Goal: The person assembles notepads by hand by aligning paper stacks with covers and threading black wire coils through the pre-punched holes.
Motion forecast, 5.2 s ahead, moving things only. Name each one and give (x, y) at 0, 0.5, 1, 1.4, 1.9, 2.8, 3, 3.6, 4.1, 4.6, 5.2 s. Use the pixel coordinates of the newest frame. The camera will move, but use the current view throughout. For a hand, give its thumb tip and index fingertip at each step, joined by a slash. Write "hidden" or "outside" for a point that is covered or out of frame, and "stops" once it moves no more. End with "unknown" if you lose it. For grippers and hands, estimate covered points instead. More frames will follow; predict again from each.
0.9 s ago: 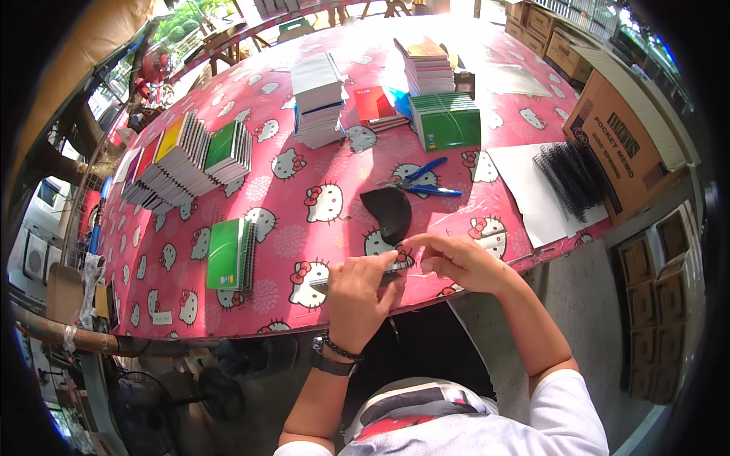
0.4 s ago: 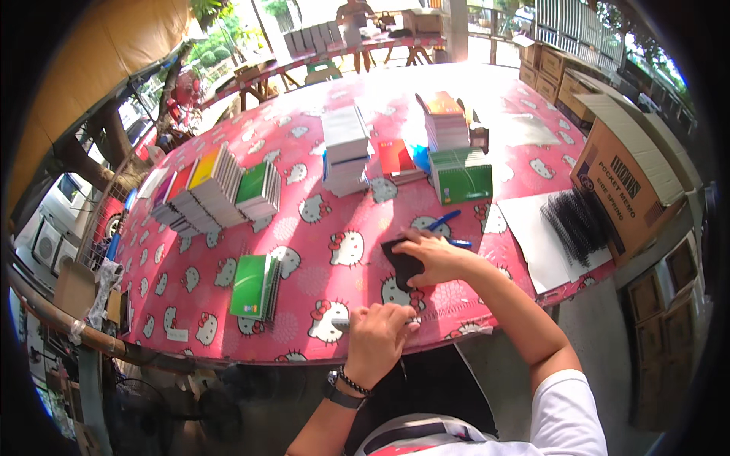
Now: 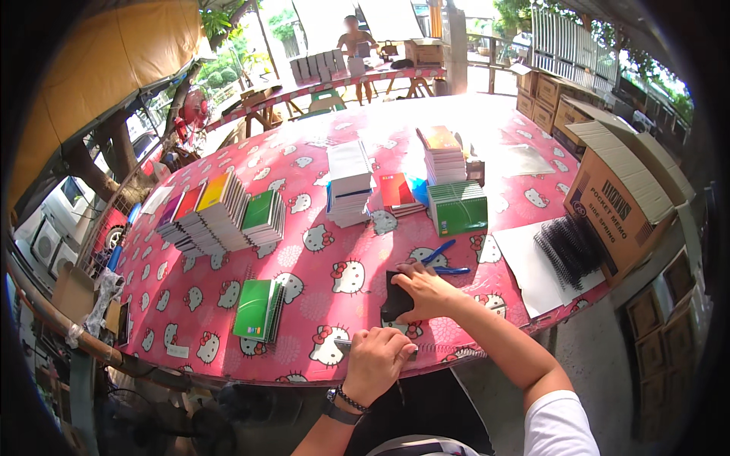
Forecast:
green-covered notepad: (376, 347) (382, 346) (387, 347) (385, 346) (388, 345) (391, 334) (394, 333) (374, 348) (270, 310) (265, 302) (260, 300)
black rounded rubber pad: (397, 296) (423, 326) (415, 326) (404, 329) (388, 322) (401, 300) stops
black wire coil: (447, 348) (440, 343) (438, 346) (427, 351) (422, 347) (397, 321) (401, 325) (367, 336) (291, 309) (281, 311) (274, 307)
left hand: (418, 353)/(409, 338) (396, 351)/(379, 345) (390, 344)/(361, 321) (384, 349)/(363, 334) (383, 348)/(363, 336) (389, 336)/(378, 324) (389, 335)/(384, 326) (382, 336)/(372, 325) (270, 290)/(260, 283) (287, 311)/(246, 272) (280, 313)/(244, 275)
right hand: (400, 321)/(393, 280) (436, 334)/(419, 324) (422, 335)/(408, 323) (411, 339)/(404, 323) (394, 329)/(389, 321) (389, 336)/(387, 313) (387, 335)/(390, 315) (381, 333)/(381, 322) (350, 322)/(345, 298) (455, 306)/(450, 298) (454, 212)/(453, 194)

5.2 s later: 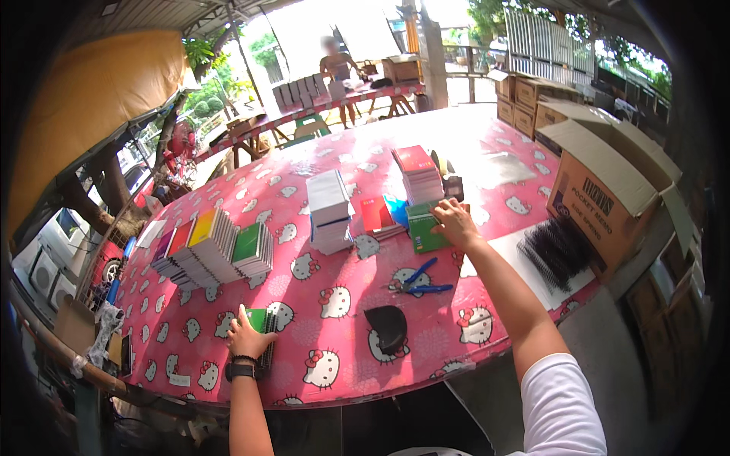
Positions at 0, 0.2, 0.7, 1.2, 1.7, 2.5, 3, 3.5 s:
green-covered notepad: (436, 233) (442, 226) (381, 359) (370, 361) (384, 353) (384, 348) (384, 355) (385, 354)
black wire coil: hidden hidden hidden hidden hidden (528, 261) (430, 336) (430, 339)
left hand: (276, 340)/(239, 306) (282, 335)/(242, 303) (377, 370)/(374, 351) (364, 366)/(345, 349) (374, 365)/(390, 345) (378, 359)/(391, 337) (385, 359)/(391, 343) (384, 357)/(390, 343)
right hand: (436, 230)/(433, 212) (438, 221)/(442, 209) (400, 356)/(398, 344) (392, 340)/(392, 333) (470, 281)/(469, 279) (521, 250)/(521, 240) (420, 342)/(409, 334) (418, 349)/(409, 341)

